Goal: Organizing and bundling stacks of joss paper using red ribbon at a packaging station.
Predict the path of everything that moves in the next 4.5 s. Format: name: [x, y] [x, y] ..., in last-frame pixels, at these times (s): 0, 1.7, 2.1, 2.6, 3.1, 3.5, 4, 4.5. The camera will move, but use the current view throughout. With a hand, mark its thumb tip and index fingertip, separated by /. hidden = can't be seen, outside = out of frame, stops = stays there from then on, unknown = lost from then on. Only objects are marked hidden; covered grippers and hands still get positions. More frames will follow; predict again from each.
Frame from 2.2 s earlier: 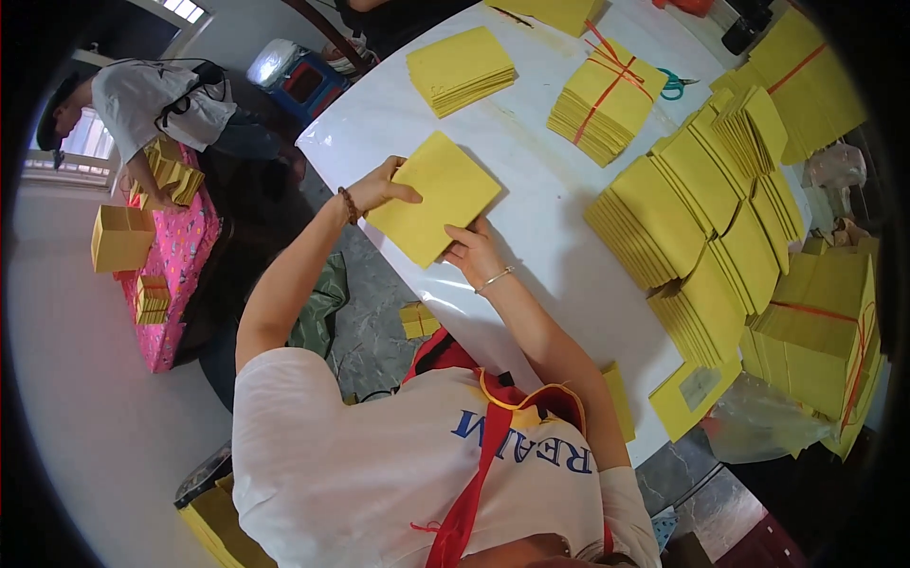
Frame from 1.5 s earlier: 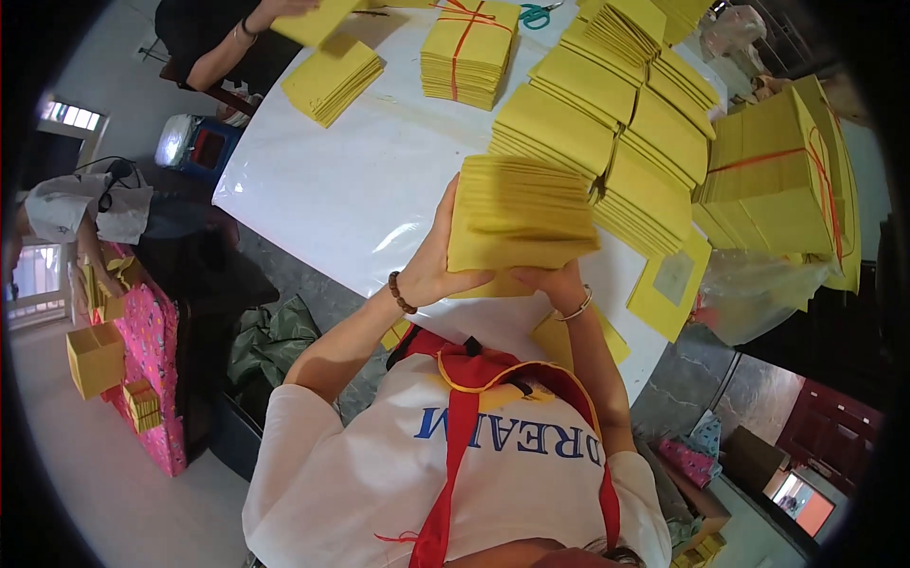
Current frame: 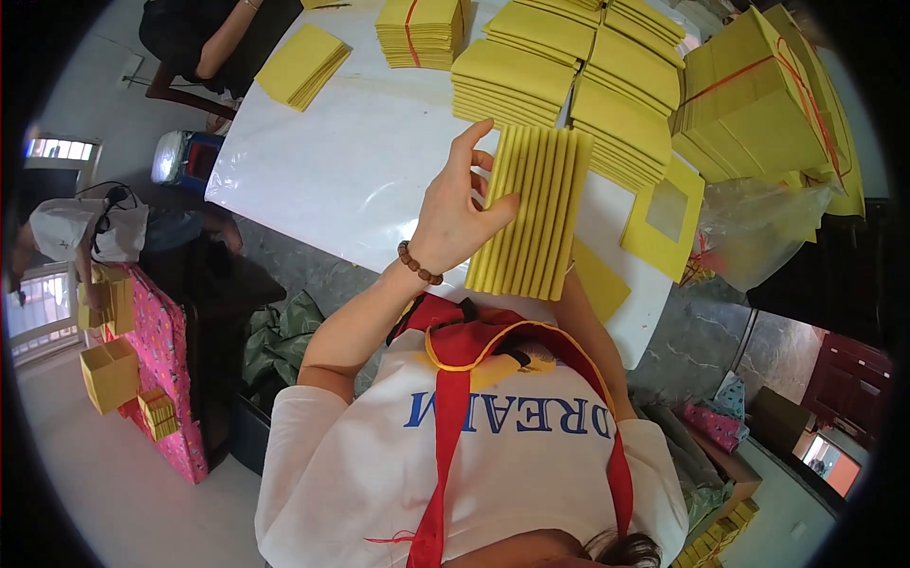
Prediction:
stack of folded yellow joss paper: [530, 212] [438, 189] [427, 211] [384, 230] [344, 222] [271, 185] [252, 161] [259, 163]
left hand: [511, 201]/[486, 127] [397, 183]/[431, 173] [391, 197]/[431, 181] [363, 203]/[400, 179] [351, 212]/[384, 187] [255, 200]/[271, 182] [242, 166]/[253, 155] [263, 148]/[272, 128]
right hand: [556, 206]/[510, 188] [522, 202]/[500, 166] [463, 196]/[477, 139] [436, 216]/[435, 145] [388, 215]/[384, 147] [467, 207]/[457, 185] [498, 213]/[488, 196] [485, 216]/[478, 201]

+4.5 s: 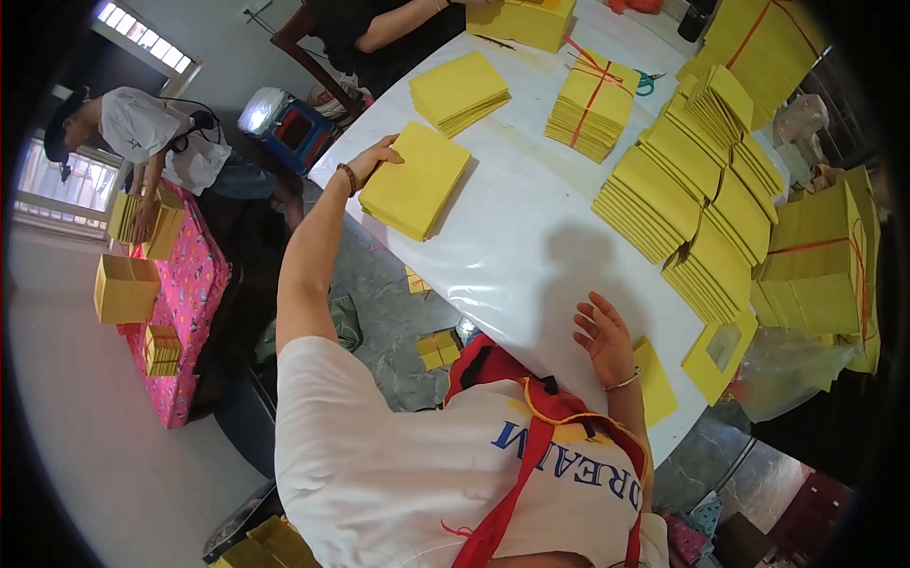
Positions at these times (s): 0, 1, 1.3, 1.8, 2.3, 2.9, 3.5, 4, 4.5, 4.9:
stack of folded yellow joss paper: [415, 180] [392, 166] [435, 182] stops
single folded yellow joss paper: [650, 383] [650, 383] [650, 383] [641, 387] [645, 383] [668, 401] [658, 396] [682, 399] [698, 404] [676, 367]
left hand: [400, 158]/[409, 139] [368, 135]/[375, 117] [460, 162]/[464, 141] [611, 367]/[632, 327] [626, 355]/[637, 331] [650, 377]/[658, 357] [642, 376]/[653, 356] [668, 383]/[678, 356] [688, 392]/[695, 362] [657, 350]/[660, 323]
right hand: [597, 313]/[591, 296] [708, 359]/[704, 340] [674, 418]/[677, 410] [633, 415]/[657, 401] [635, 409]/[653, 393] [669, 420]/[686, 406] [681, 428]/[688, 420] [724, 401]/[727, 391] [709, 417]/[713, 402] [713, 411]/[716, 396]

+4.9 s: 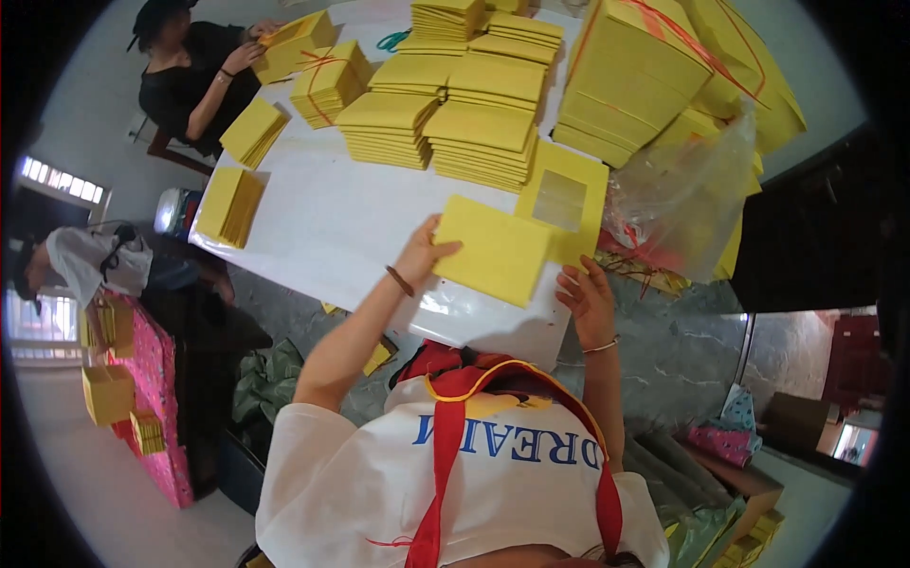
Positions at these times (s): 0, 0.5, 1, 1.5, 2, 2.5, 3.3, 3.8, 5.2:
single folded yellow joss paper: [492, 248] [371, 194] [356, 202] [377, 198] stops
red ribbon: [668, 26] [668, 26] [668, 26] [668, 26] [654, 16] [660, 26] [663, 11] outside [746, 87]
left hand: [459, 242]/[454, 217] [347, 194]/[342, 177] [330, 200]/[321, 179] [384, 95]/[388, 76] [614, 5]/outside [643, 15]/[649, 7] outside unknown
right hand: [580, 276]/[579, 260] [572, 272]/[571, 259] [598, 250]/[596, 240] [718, 152]/[714, 142] [696, 44]/[697, 34] [671, 30]/[672, 25] outside/[676, 3] [683, 8]/[677, 21] [772, 82]/[768, 76]

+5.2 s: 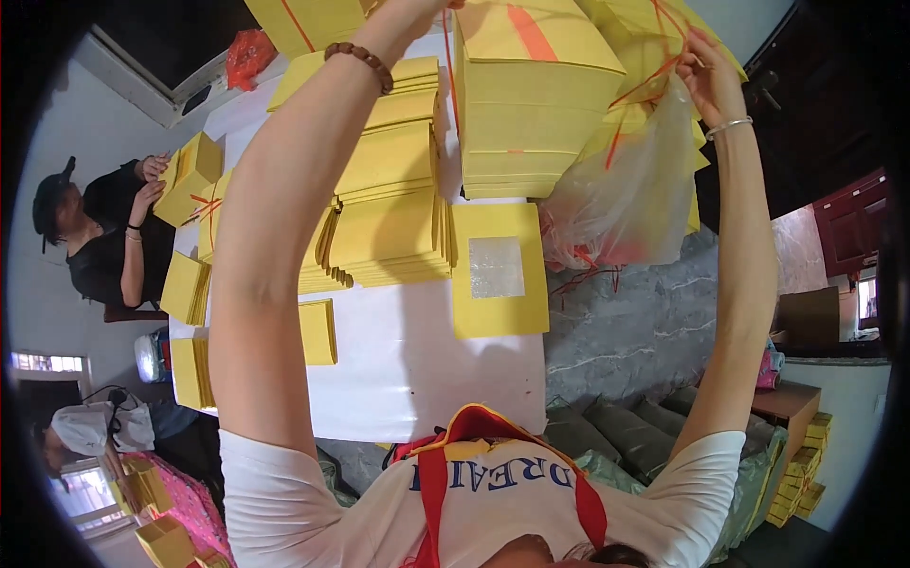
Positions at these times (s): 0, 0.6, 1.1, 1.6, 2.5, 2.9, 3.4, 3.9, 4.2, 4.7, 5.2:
tall stack of yellow joss paper with orange stripe: [533, 78] [533, 78] [533, 78] [533, 78] [533, 78] [533, 78] [533, 78] [533, 78] [533, 78] [533, 78] [515, 57]
red ribbon: [665, 64] [632, 111] [533, 102] [571, 246] [496, 239] stops
left hand: outside [514, 38]/outside [471, 131]/[480, 110] [471, 208]/[498, 194] [486, 148]/[518, 124] [486, 148]/[513, 113] [490, 142]/[537, 125] [489, 140]/[540, 124] [491, 140]/[541, 121] [499, 133]/[540, 112] outside
right hand: [690, 37]/[682, 28] [536, 195]/[537, 169] [509, 191]/[514, 155] [513, 190]/[512, 153] [518, 199]/[511, 157] [517, 201]/[509, 156] [514, 200]/[510, 159] [462, 321]/[446, 312] [517, 188]/[503, 171] [511, 148]/[508, 137] [523, 143]/[515, 130]

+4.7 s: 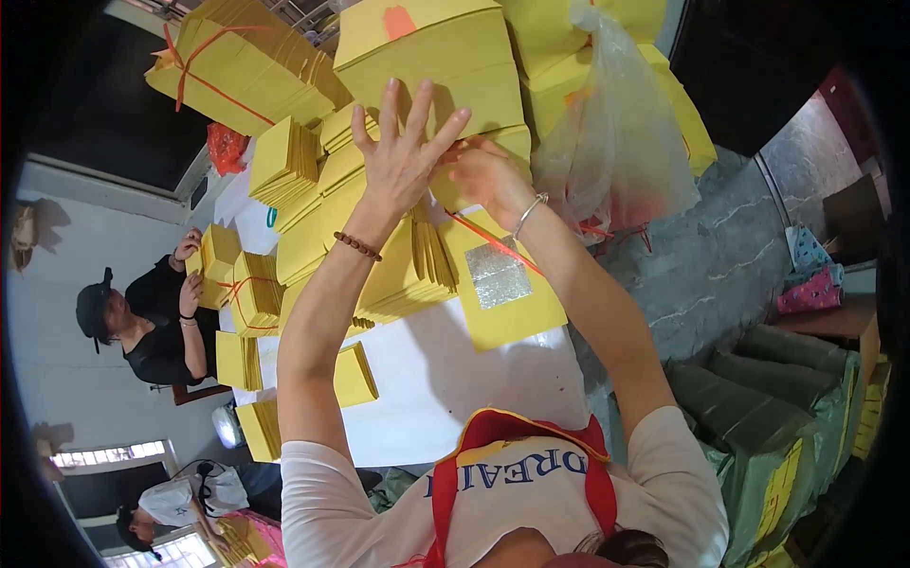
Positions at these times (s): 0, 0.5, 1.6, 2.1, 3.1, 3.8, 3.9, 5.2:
tall stack of yellow joss paper with orange stripe: [431, 64] [418, 68] [403, 65] [381, 78] [414, 430] [426, 428] [425, 429] [440, 412]
red ribbon: [495, 243] [495, 243] [495, 243] [495, 243] [495, 243] [495, 243] [495, 243] [454, 149]
left hand: [444, 146]/[466, 112] [332, 35]/[331, 36] [308, 44]/[329, 47] [255, 38]/[284, 24] [378, 487]/[356, 435] [406, 475]/[381, 421] [405, 474]/[379, 421] [362, 166]/[381, 172]
right hand: [460, 155]/[457, 144] [468, 147]/[460, 135] [483, 51]/[444, 62] [496, 27]/[446, 34] [489, 406]/[467, 408] [511, 390]/[513, 372] [516, 380]/[517, 364] [532, 190]/[530, 183]

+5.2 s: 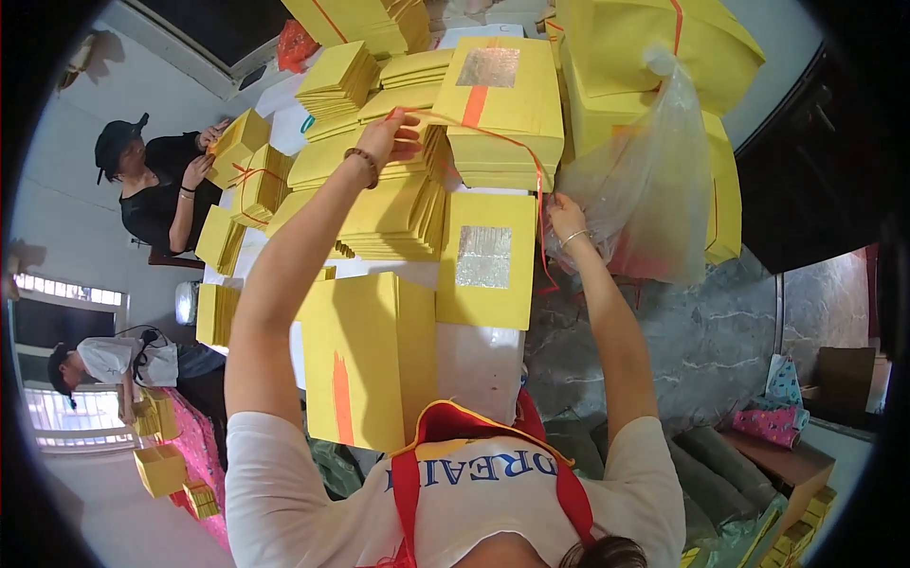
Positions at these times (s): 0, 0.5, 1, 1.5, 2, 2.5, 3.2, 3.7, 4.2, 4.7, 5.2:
red ribbon: [491, 135] [459, 153] [474, 159] [444, 153] [472, 138] [512, 30] [495, 26] [497, 61] [491, 55] [493, 46] [493, 104]
left hand: [399, 114]/[414, 127] [394, 83]/[422, 94] [418, 80]/[441, 103] [371, 61]/[398, 70] [443, 3]/[453, 16] [497, 8]/[505, 6] [482, 17]/[489, 2] [484, 87]/[481, 92] [472, 48]/[485, 39] [483, 47]/[486, 45] [431, 92]/[427, 91]
right hand: [546, 201]/[547, 195] [531, 203]/[531, 201] [536, 201]/[539, 197] [581, 169]/[572, 171] [591, 56]/[580, 69] [530, 9]/[504, 25] [474, 42]/[467, 58] [494, 45]/[488, 47] [493, 51]/[489, 46] [504, 48]/[506, 47] [548, 101]/[552, 102]

